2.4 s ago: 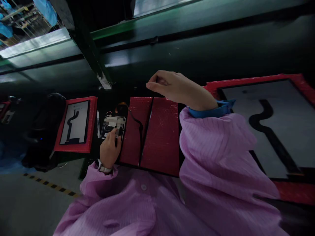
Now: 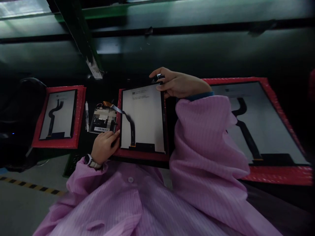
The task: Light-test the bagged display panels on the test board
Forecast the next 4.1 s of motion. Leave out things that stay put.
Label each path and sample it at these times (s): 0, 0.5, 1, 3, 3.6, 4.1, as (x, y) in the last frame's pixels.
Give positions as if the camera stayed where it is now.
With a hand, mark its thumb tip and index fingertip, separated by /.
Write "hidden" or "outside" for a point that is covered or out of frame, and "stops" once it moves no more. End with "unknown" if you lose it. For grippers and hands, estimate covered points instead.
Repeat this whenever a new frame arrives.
display panel with black ribbon cable: (143, 119) (143, 123) (143, 123) (151, 120) (106, 122) (60, 125)
red bubble-wrap bag: (142, 127) (142, 127) (142, 127) (147, 120) (106, 124) (66, 125)
left hand: (118, 137)/(120, 131) (111, 124)/(114, 122) (118, 112)/(116, 117) (131, 134)/(110, 116) (82, 133)/(79, 126) (42, 129)/(41, 127)
right hand: (156, 89)/(149, 78) (134, 96)/(135, 99) (124, 115)/(125, 116) (156, 83)/(150, 78) (146, 71)/(146, 75) (134, 92)/(139, 90)

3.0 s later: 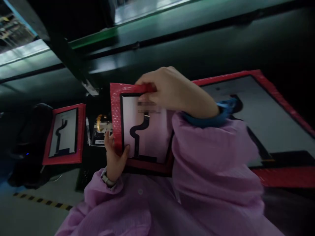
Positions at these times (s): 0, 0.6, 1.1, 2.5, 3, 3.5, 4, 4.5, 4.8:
display panel with black ribbon cable: (145, 129) (103, 136) (66, 142) (60, 138) stops
red bubble-wrap bag: (142, 129) (103, 138) (70, 142) (59, 141) stops
display panel with black ribbon cable: (258, 118) (258, 118) (258, 118) (258, 118) (258, 118) (179, 151) (142, 138) (148, 138) (154, 139)
red bubble-wrap bag: (258, 125) (258, 125) (258, 125) (258, 125) (248, 122) (170, 156) (137, 145) (140, 144) (140, 144)
left hand: (128, 145)/(107, 130) (83, 149)/(81, 141) (52, 147)/(52, 145) (101, 147)/(103, 143) (144, 166)/(150, 167) (163, 168)/(154, 161) (128, 154)/(131, 148) (125, 148)/(131, 146) (125, 148)/(131, 147)
right hand: (142, 96)/(135, 92) (123, 93)/(131, 91) (124, 106)/(131, 102) unknown

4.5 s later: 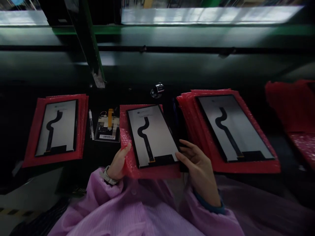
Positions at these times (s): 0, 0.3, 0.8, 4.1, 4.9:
display panel with black ribbon cable: (152, 136) (159, 137) (149, 130) stops
red bubble-wrap bag: (148, 141) (147, 141) (147, 138) (149, 132) (149, 132)
orange test board flex cable: (110, 117) (110, 117) (110, 117) (110, 117) (118, 99)
left hand: (131, 144)/(137, 142) (131, 144)/(137, 143) (129, 139)/(138, 142) (111, 119)/(115, 113) (118, 102)/(119, 107)
right hand: (175, 151)/(178, 140) (186, 152)/(192, 144) (168, 148)/(173, 142) unknown

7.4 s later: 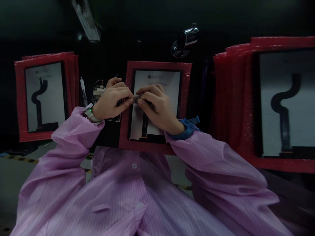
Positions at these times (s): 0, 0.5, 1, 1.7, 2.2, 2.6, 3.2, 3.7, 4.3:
display panel with black ribbon cable: (155, 106) (155, 106) (155, 106) (155, 106) (155, 106) (155, 106) (154, 104) (149, 103) (153, 101)
orange test board flex cable: (130, 98) (130, 99) (130, 99) (127, 98) (121, 87) stops
left hand: (133, 100)/(131, 103) (133, 101)/(131, 104) (136, 101)/(130, 105) (136, 101)/(128, 104) (113, 110)/(112, 103) (111, 117)/(118, 107) (123, 127)/(128, 117) (136, 130)/(132, 119) (127, 127)/(129, 119)
right hand: (138, 100)/(140, 106) (137, 102)/(138, 107) (134, 105)/(137, 107) (130, 111)/(136, 106) (136, 105)/(134, 95) (140, 102)/(138, 85) (181, 119)/(186, 105) (158, 122)/(174, 109) (181, 126)/(174, 102)

